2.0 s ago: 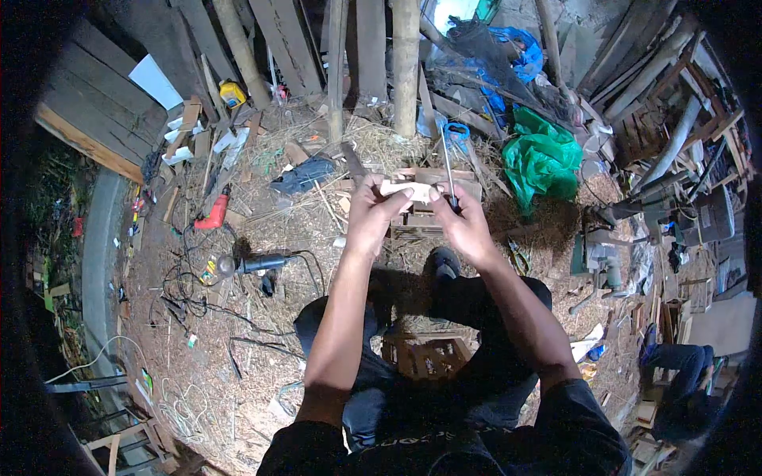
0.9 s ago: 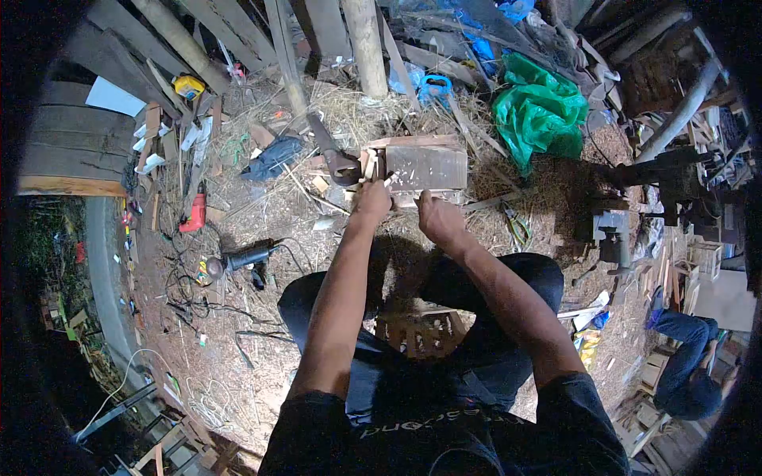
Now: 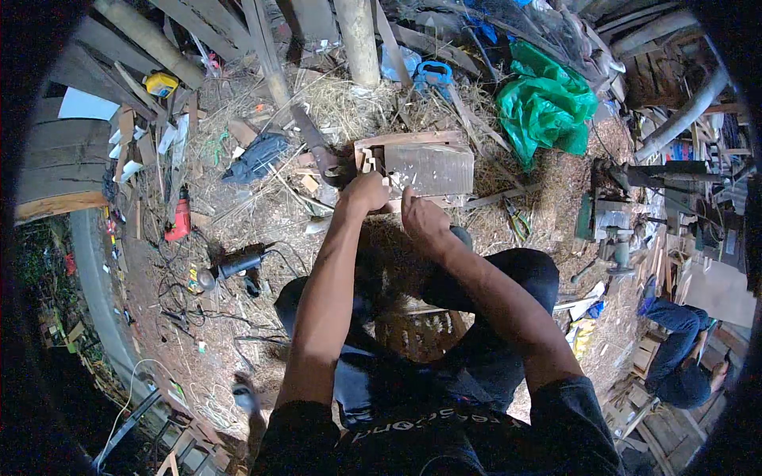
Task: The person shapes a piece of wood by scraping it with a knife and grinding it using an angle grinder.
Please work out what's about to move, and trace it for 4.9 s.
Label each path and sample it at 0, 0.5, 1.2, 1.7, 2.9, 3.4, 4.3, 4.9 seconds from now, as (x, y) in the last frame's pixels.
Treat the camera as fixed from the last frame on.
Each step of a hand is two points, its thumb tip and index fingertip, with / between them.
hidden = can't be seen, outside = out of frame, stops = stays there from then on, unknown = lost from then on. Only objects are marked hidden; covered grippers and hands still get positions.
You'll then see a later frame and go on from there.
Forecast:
left hand: (386, 191)/(376, 191) (385, 194)/(375, 193) (382, 199)/(381, 196) (384, 201)/(381, 196) (380, 202)/(380, 194) (381, 205)/(380, 197) (395, 204)/(387, 200) (394, 203)/(387, 198)
right hand: (411, 210)/(414, 195) (404, 195)/(409, 191) (409, 206)/(413, 199) (407, 202)/(408, 192) (413, 212)/(421, 211) (404, 205)/(411, 212) (409, 203)/(413, 208) (410, 201)/(414, 203)

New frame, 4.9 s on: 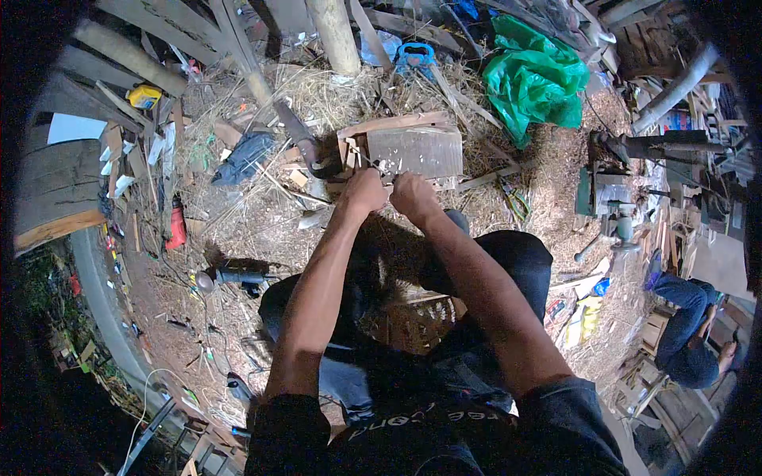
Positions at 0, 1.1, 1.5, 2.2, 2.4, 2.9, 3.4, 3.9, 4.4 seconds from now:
small pale wood piece: (380, 173) (385, 177) (358, 157) (293, 224) (310, 239) (332, 263) (346, 242) (324, 220) (307, 263)
knife with black handle: (385, 175) (386, 178) (395, 156) (417, 158) (414, 186) (322, 233) (390, 190) (430, 154) (405, 180)
left hand: (380, 190)/(374, 186) (380, 188)/(374, 186) (360, 172)/(352, 170) (291, 227)/(296, 200) (311, 254)/(289, 187) (316, 254)/(317, 217) (329, 247)/(317, 219) (304, 210)/(321, 201) (287, 256)/(311, 256)
right hand: (398, 188)/(402, 189) (402, 186)/(402, 187) (382, 163)/(398, 161) (374, 180)/(385, 182) (358, 226)/(354, 202) (365, 255)/(356, 238) (371, 235)/(373, 243) (403, 197)/(408, 191) (421, 237)/(398, 214)

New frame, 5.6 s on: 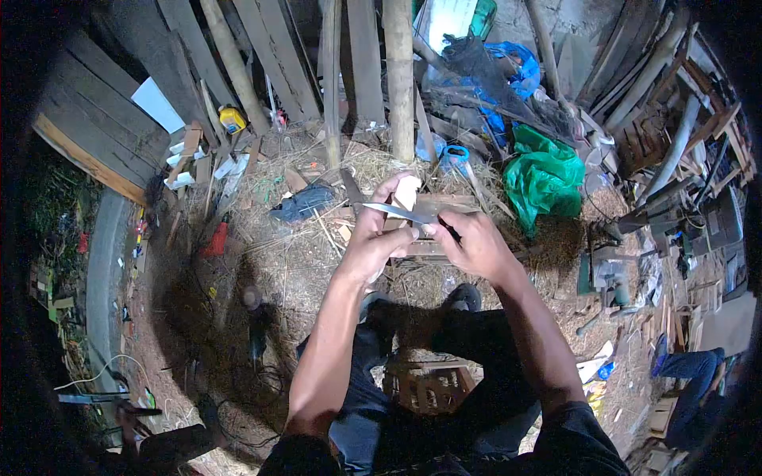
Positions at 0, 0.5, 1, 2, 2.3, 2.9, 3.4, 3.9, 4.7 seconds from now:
small pale wood piece: (404, 200) (410, 202) (409, 212) (389, 190) (394, 199) (392, 205) (392, 209) (376, 224) (346, 224)
knife with black handle: (411, 215) (409, 217) (424, 202) (453, 157) (448, 179) (436, 195) (471, 190) (414, 223) hidden
left hand: (411, 237)/(407, 178) (409, 238)/(411, 180) (414, 242)/(413, 192) (391, 194)/(384, 169) (388, 196)/(379, 192) (384, 201)/(382, 197) (393, 201)/(382, 198) (371, 224)/(368, 225) (335, 223)/(345, 232)
right hand: (432, 229)/(438, 226) (432, 229)/(447, 232) (445, 215)/(444, 204) (462, 186)/(452, 204) (440, 204)/(445, 217) (431, 205)/(426, 224) (461, 208)/(466, 211) (410, 228)/(422, 225) (398, 231)/(403, 225)

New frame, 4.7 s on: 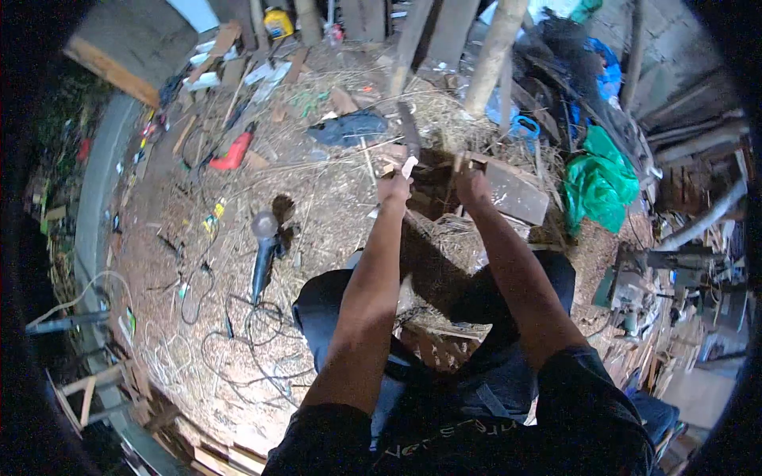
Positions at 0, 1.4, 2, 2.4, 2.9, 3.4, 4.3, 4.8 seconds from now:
small pale wood piece: (408, 168) hidden (279, 267) (214, 237) (243, 224) (293, 227) (263, 252) (267, 245)
black angle grinder: (264, 251) (270, 243) (274, 253) (229, 234) (286, 154) (347, 152) (297, 177) (307, 169)
left hand: (398, 163)/(404, 176) (273, 259)/(255, 248) (283, 269)/(269, 273) (236, 242)/(232, 240) (282, 233)/(274, 225) (354, 266)/(324, 220) (315, 273)/(307, 254) (321, 268)/(311, 253)
right hand: (460, 189)/(466, 185) (302, 245)/(314, 242) (299, 252)/(313, 253) (232, 215)/(230, 214) (290, 89)/(275, 105) (368, 79)/(324, 91) (293, 109)/(286, 125) (305, 106)/(299, 113)

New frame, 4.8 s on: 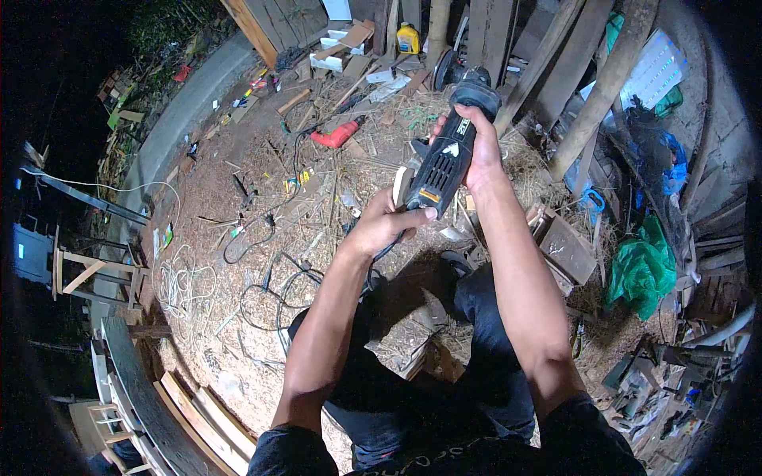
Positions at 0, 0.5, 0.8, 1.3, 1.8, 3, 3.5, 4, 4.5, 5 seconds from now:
small pale wood piece: (400, 186) (399, 186) (352, 151) (338, 147) (337, 149) (328, 165) (328, 154) (324, 165) stops
black angle grinder: (449, 148) (445, 149) (463, 133) (422, 158) (425, 160) (424, 173) (423, 172) (421, 177) (425, 171) (417, 177)
left hand: (436, 216)/(428, 207) (427, 212)/(425, 199) (362, 154)/(363, 141) (352, 153)/(350, 160) (341, 168)/(343, 159) (326, 174)/(325, 169) (334, 169)/(333, 158) (335, 171)/(339, 159) (329, 173)/(324, 171) (323, 173)/(318, 166)
right hand: (460, 107)/(450, 112) (451, 110)/(445, 115) (451, 123)/(453, 124) (403, 172)/(406, 159) (405, 173)/(409, 157) (405, 193)/(405, 175) (403, 190)/(403, 172) (404, 196)/(404, 177) (406, 190)/(405, 170) (401, 196)/(398, 172)

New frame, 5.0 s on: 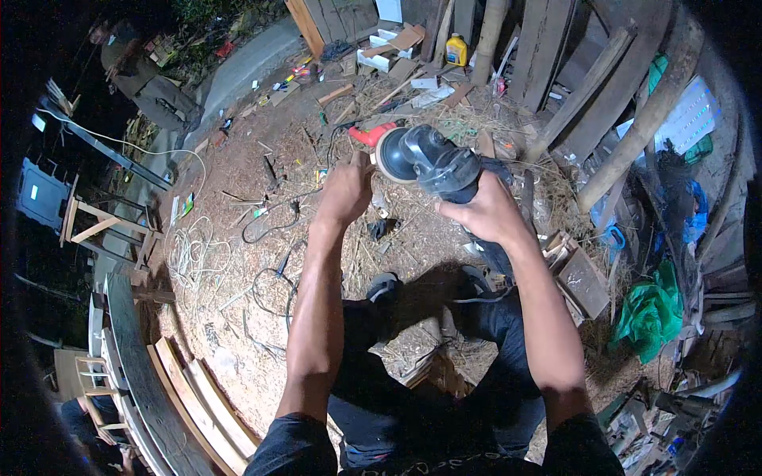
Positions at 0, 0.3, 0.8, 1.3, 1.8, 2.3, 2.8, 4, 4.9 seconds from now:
small pale wood piece: (371, 159) (373, 157) (371, 154) (372, 160) (371, 164) (370, 170) (367, 175) stops
left hand: (366, 169)/(361, 161) (360, 171)/(357, 163) (356, 168)/(358, 156) (374, 170)/(368, 168) (375, 174)/(379, 171) (369, 180)/(375, 173) (354, 185)/(365, 168) (360, 184)/(363, 175) (366, 184)/(371, 176)

